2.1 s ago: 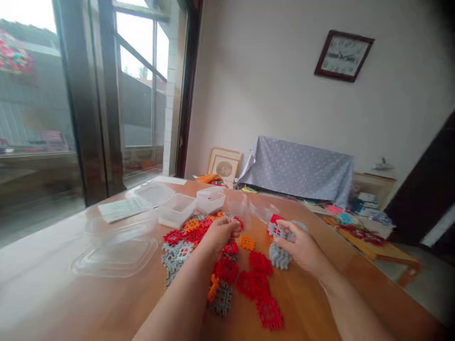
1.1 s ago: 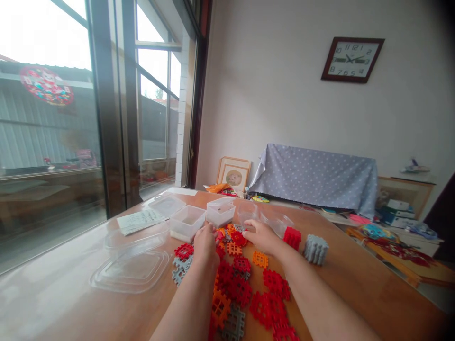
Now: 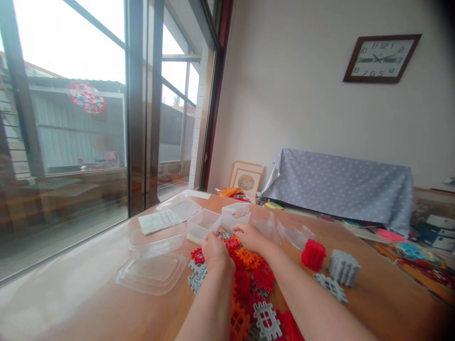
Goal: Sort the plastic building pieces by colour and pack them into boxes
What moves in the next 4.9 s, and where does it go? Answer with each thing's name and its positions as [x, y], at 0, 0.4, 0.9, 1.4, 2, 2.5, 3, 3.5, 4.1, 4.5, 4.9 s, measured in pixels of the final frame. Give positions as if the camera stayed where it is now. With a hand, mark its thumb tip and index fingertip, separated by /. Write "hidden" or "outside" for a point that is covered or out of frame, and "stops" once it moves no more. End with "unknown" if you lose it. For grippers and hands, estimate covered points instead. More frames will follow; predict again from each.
grey plastic window tile: hidden hidden [255, 267] [255, 267] [255, 267] [256, 270] [269, 269] [280, 270] [303, 266] [299, 263] [295, 267]
left hand: [215, 232]/[216, 232] [214, 234]/[217, 236] [219, 232]/[221, 234] [224, 233]/[227, 236] [228, 230]/[233, 233] [240, 229]/[241, 233] [266, 251]/[260, 248] [282, 255]/[272, 244] [299, 263]/[290, 258] [294, 262]/[288, 255] [288, 262]/[284, 257]
right hand: [236, 234]/[231, 234] [226, 244]/[227, 248] [251, 238]/[253, 246] [247, 248]/[251, 252] [259, 254]/[258, 257] [259, 280]/[254, 268] [271, 278]/[265, 260] [288, 286]/[282, 255] [301, 280]/[308, 262] [303, 280]/[305, 260] [307, 285]/[304, 261]

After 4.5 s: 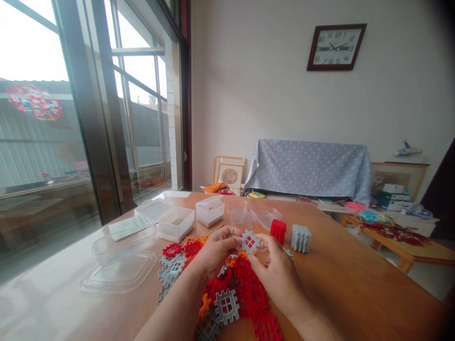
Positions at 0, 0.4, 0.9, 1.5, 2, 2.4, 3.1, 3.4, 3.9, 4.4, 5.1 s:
grey plastic window tile: [249, 242] [245, 246] [269, 248] [282, 254] [282, 254] [280, 255] hidden hidden hidden hidden hidden
grey plastic window tile: hidden hidden hidden [232, 251] [232, 251] [232, 251] [233, 250] [240, 248] [254, 243] [285, 240] [278, 251]
left hand: [243, 241]/[241, 236] [240, 242]/[238, 239] [244, 243]/[242, 238] [238, 240]/[233, 238] [236, 237]/[231, 237] [230, 238]/[227, 236] [228, 255]/[234, 243] [236, 245]/[236, 234] [250, 245]/[240, 237] [244, 239]/[239, 236] [225, 254]/[225, 250]
right hand: [254, 255]/[256, 239] [255, 258]/[254, 239] [271, 257]/[266, 237] [287, 260]/[285, 240] [286, 262]/[281, 240] [284, 249]/[282, 233] [262, 253]/[257, 248] [260, 255]/[254, 243] [254, 258]/[257, 233] [285, 250]/[282, 231] [278, 248]/[273, 239]

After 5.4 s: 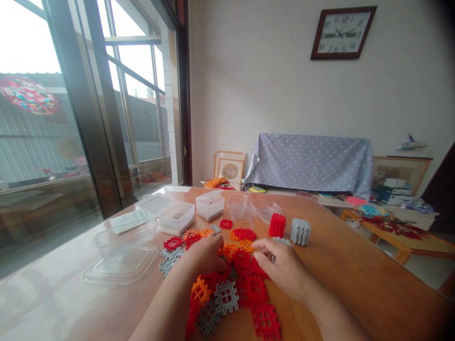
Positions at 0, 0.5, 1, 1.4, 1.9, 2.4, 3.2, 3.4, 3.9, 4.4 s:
grey plastic window tile: [221, 252] [222, 236] [246, 240] [277, 239] [280, 244] [281, 245] [281, 245] [281, 245] [281, 245] hidden
grey plastic window tile: [227, 297] [227, 297] [227, 297] [227, 297] [227, 297] [228, 301] [226, 296] [230, 280] [238, 243] [248, 238]
left hand: [222, 266]/[223, 251] [219, 237]/[219, 236] [243, 235]/[238, 230] [248, 242]/[243, 235] [240, 298]/[237, 272] [240, 303]/[239, 271] [241, 304]/[239, 274] [237, 289]/[238, 271] [241, 241]/[239, 232] [245, 234]/[243, 225]
right hand: [258, 255]/[252, 252] [257, 253]/[252, 250] [253, 255]/[252, 230] [277, 248]/[273, 229] [288, 249]/[286, 232] [284, 241]/[284, 224] [255, 319]/[251, 294] [253, 321]/[247, 298] [241, 267]/[242, 245] [254, 241]/[254, 232]

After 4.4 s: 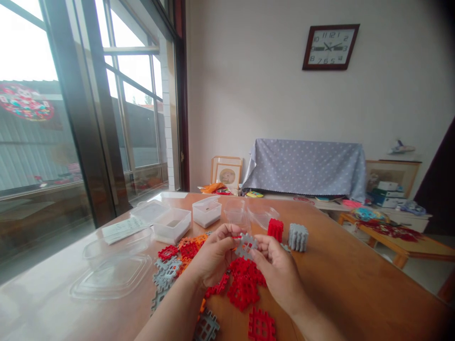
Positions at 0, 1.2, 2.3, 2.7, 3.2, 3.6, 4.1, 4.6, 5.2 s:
grey plastic window tile: [245, 246] [254, 254] [280, 251] [279, 249] stops
red plastic window tile: [262, 327] [262, 327] [262, 327] [262, 327] [262, 327] [246, 299] [242, 296] stops
left hand: [242, 242]/[239, 232] [249, 246]/[245, 242] [253, 252]/[248, 251] [251, 249]/[246, 250] [259, 308]/[262, 269] [246, 288]/[246, 267] [255, 275]/[258, 273] [262, 260]/[262, 255] [262, 234]/[265, 250]
right hand: [251, 249]/[251, 239] [263, 263]/[254, 238] [286, 262]/[282, 235] [287, 258]/[281, 234] [269, 258]/[266, 256] [261, 303]/[256, 294] [305, 224]/[297, 233] [303, 224]/[298, 242] [295, 230]/[287, 258]

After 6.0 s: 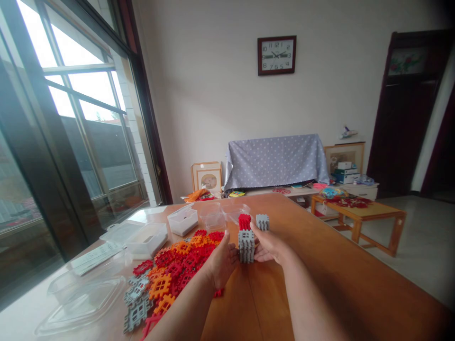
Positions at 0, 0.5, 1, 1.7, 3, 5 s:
left hand: [226, 232]/[236, 245] [226, 232]/[235, 245] [222, 232]/[234, 236] [223, 234]/[234, 232] [229, 232]/[238, 223] [227, 227]/[246, 225]
right hand: [252, 221]/[251, 242] [252, 221]/[253, 242] [254, 221]/[256, 236] [257, 228]/[249, 224] [252, 229]/[246, 225] [261, 225]/[251, 225]

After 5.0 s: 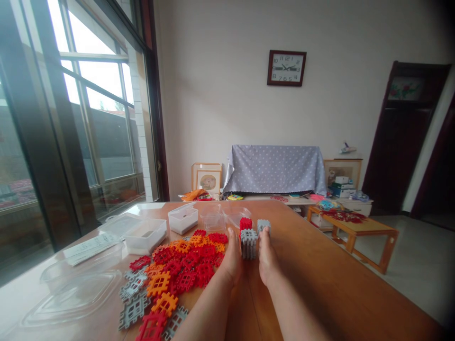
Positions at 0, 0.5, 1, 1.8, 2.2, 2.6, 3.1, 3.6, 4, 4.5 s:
red plastic window tile: hidden hidden hidden [217, 292] [217, 292] [215, 291] [232, 280] [234, 290] [232, 282] [232, 279]
left hand: [232, 229]/[250, 228] [237, 230]/[251, 227] [232, 231]/[243, 226] [204, 231]/[212, 230] [199, 247]/[199, 245] [199, 237]/[201, 237] [207, 247]/[210, 248] [197, 265]/[203, 263] [204, 275]/[205, 266] [203, 279]/[204, 269]

